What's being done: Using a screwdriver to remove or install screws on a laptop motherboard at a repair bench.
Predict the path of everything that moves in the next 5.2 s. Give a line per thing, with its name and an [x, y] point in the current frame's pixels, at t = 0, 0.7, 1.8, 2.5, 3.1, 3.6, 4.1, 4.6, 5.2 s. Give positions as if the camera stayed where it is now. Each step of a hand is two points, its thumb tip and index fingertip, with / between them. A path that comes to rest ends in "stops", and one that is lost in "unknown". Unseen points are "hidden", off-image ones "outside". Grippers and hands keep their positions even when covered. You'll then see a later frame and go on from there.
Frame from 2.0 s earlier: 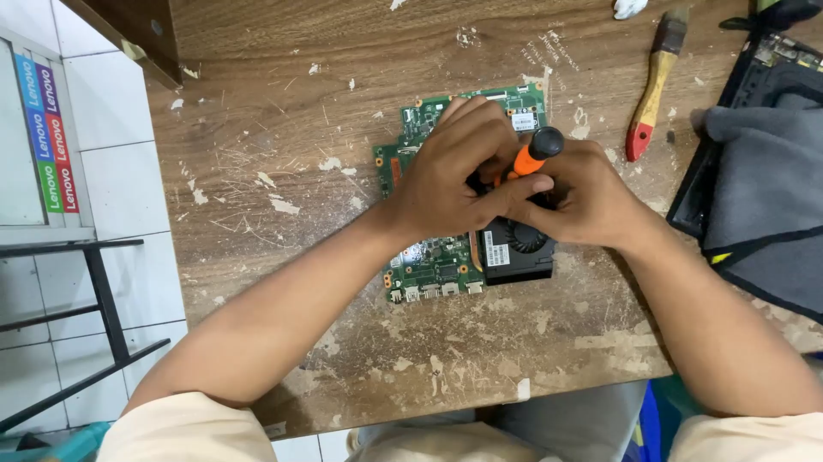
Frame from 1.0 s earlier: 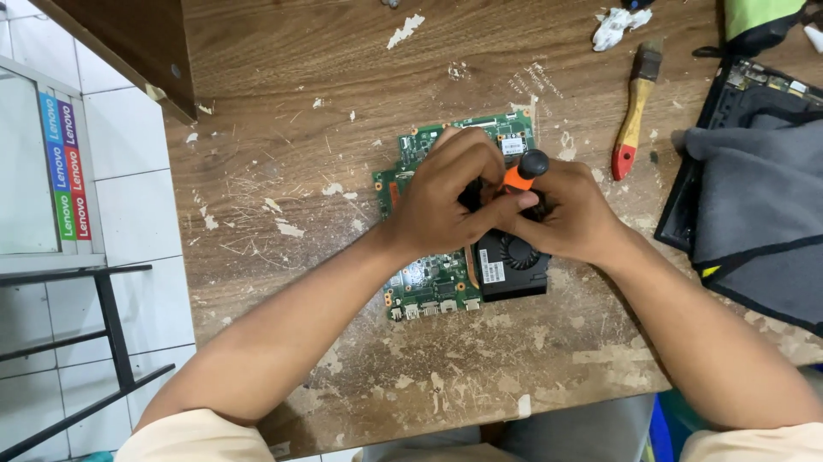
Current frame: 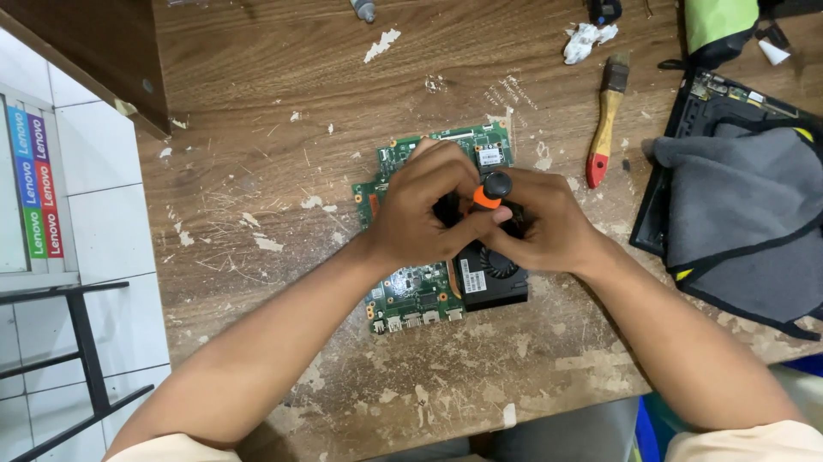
left hand: [511, 211]/[472, 209] [508, 205]/[474, 202] [509, 214]/[495, 201] [512, 221]/[494, 202] [514, 226]/[491, 202] [499, 210]/[494, 197] [509, 214]/[480, 200] [515, 216]/[479, 204] [517, 221]/[499, 195]

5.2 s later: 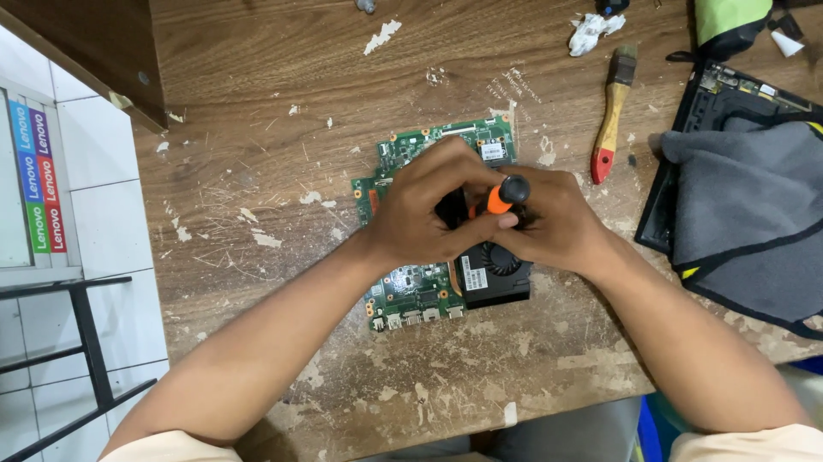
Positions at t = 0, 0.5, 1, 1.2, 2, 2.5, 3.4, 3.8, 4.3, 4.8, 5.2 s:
orange and black screwdriver: [496, 203] [500, 190] [495, 194] [488, 196] [478, 198] [484, 191] [511, 197] [500, 194] [477, 199] [489, 188] [491, 202]
left hand: [520, 218]/[502, 191] [511, 207]/[500, 194] [511, 204]/[476, 202] [509, 207]/[478, 203] [515, 214]/[496, 197] [511, 209]/[478, 200] [520, 208]/[500, 194] [506, 204]/[499, 194] [502, 201]/[489, 185] [507, 198]/[494, 190] [514, 215]/[502, 183]
right hand: [473, 202]/[481, 213] [472, 204]/[474, 212] [471, 209]/[475, 211] [475, 203]/[482, 213] [473, 201]/[470, 220] [476, 205]/[477, 206] [490, 197]/[508, 220] [484, 204]/[493, 219] [477, 197]/[482, 213] stops

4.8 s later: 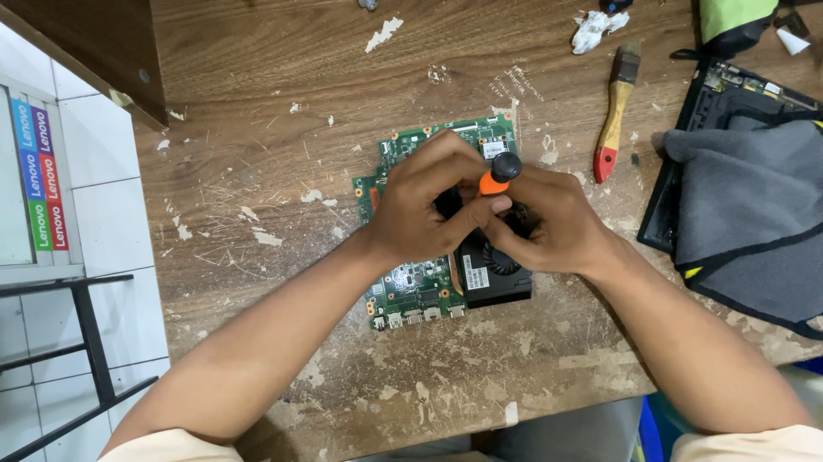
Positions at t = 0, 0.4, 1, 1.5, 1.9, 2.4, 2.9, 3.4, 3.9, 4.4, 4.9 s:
orange and black screwdriver: [491, 186] [493, 200] [483, 190] [475, 189] [481, 183] [493, 192] [494, 181] [497, 185] [490, 186] [465, 182] [462, 179]
left hand: [509, 197]/[496, 189] [516, 214]/[504, 182] [511, 196]/[475, 195] [505, 193]/[481, 185] [506, 191]/[473, 191] [510, 205]/[489, 186] [504, 194]/[502, 171] [500, 200]/[508, 182] [481, 192]/[505, 176] [466, 185]/[500, 169] [481, 183]/[473, 168]
right hand: [477, 202]/[481, 211] [480, 200]/[486, 209] [471, 206]/[474, 201] [470, 203]/[475, 210] [477, 198]/[485, 213] [480, 197]/[489, 207] [478, 200]/[481, 198] [479, 208]/[484, 208] [471, 210]/[481, 199] [470, 209]/[466, 200] [463, 209]/[470, 204]

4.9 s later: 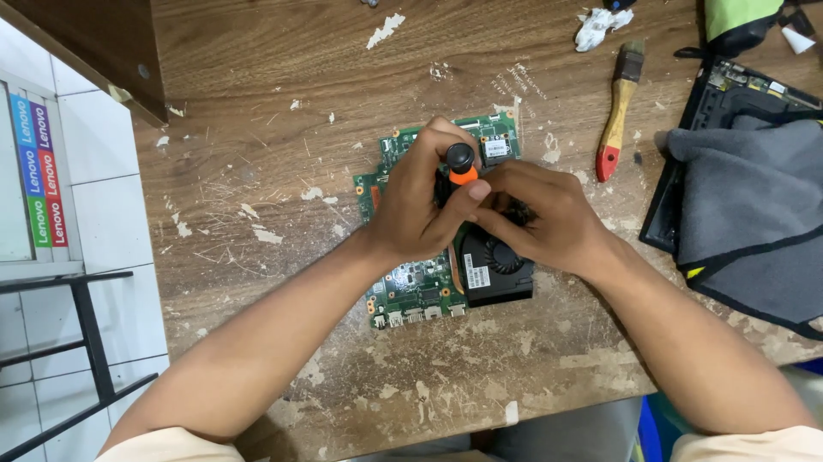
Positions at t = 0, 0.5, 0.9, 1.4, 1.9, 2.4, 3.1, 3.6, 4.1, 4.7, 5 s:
orange and black screwdriver: [463, 177] [462, 178] [490, 184] [497, 181] [540, 145] [541, 144] [539, 151] [530, 165] [524, 168] [494, 168] [483, 175]
green laptop motherboard with black fan: [444, 223] [444, 223] [444, 223] [444, 223] [444, 223] [443, 225] [463, 239] [466, 242] stops
left hand: [482, 181]/[475, 166] [487, 181]/[472, 167] [503, 195]/[479, 174] [491, 187]/[501, 175] [427, 139]/[469, 135] [421, 119]/[453, 123] [460, 153]/[492, 156] [449, 148]/[488, 147] [446, 150]/[487, 154] [501, 202]/[511, 137] [527, 193]/[508, 143]
right hand: [464, 207]/[471, 202] [468, 207]/[467, 203] [467, 200]/[475, 190] [475, 204]/[484, 205] [496, 184]/[516, 133] [496, 176]/[540, 118] [496, 179]/[528, 141] [490, 187]/[516, 156] [488, 187]/[511, 159] [476, 186]/[478, 175] [474, 183]/[491, 180]

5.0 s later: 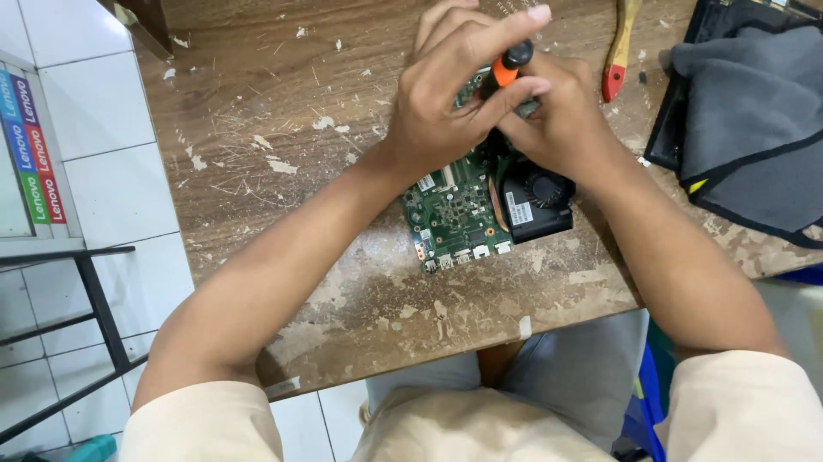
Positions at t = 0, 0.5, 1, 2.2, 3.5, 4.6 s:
orange and black screwdriver: [500, 77] [513, 75] [512, 46] [513, 53] [521, 63] [515, 67]
left hand: [548, 81]/[534, 16] [537, 81]/[546, 43] [518, 38]/[537, 14] [528, 53]/[537, 18] [454, 89]/[519, 55] [520, 70]/[549, 32]
right hand: [487, 99]/[505, 92] [513, 85]/[510, 78] [506, 86]/[492, 72] [490, 79]/[507, 67] [490, 84]/[508, 65] [514, 78]/[517, 57]

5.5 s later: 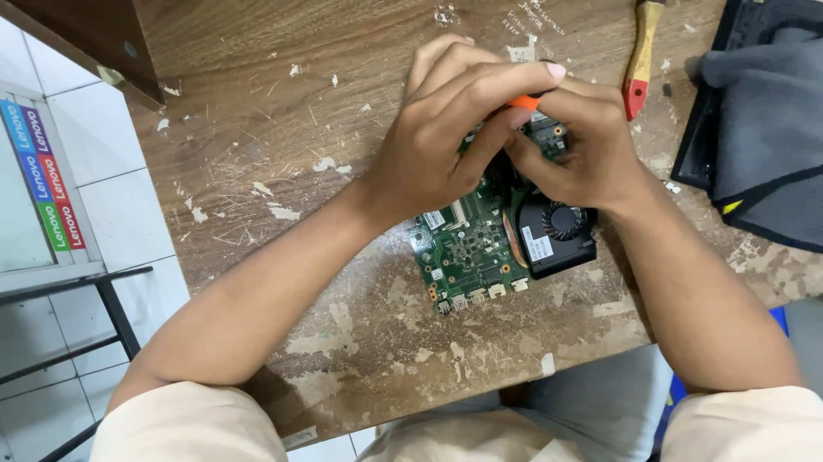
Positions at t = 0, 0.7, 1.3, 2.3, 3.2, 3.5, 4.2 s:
orange and black screwdriver: [519, 105] [517, 97] [504, 100] [511, 88] [506, 103] [513, 100] [512, 118]
left hand: [524, 111]/[550, 78] [524, 102]/[537, 70] [533, 106]/[525, 70] [513, 91]/[535, 60] [533, 109]/[532, 73] [511, 104]/[536, 75] [543, 135]/[541, 91]
right hand: [510, 122]/[504, 111] [503, 121]/[496, 117] [496, 118]/[509, 110] [500, 120]/[492, 95] [501, 115]/[505, 100] [494, 122]/[490, 103] [495, 122]/[490, 108]

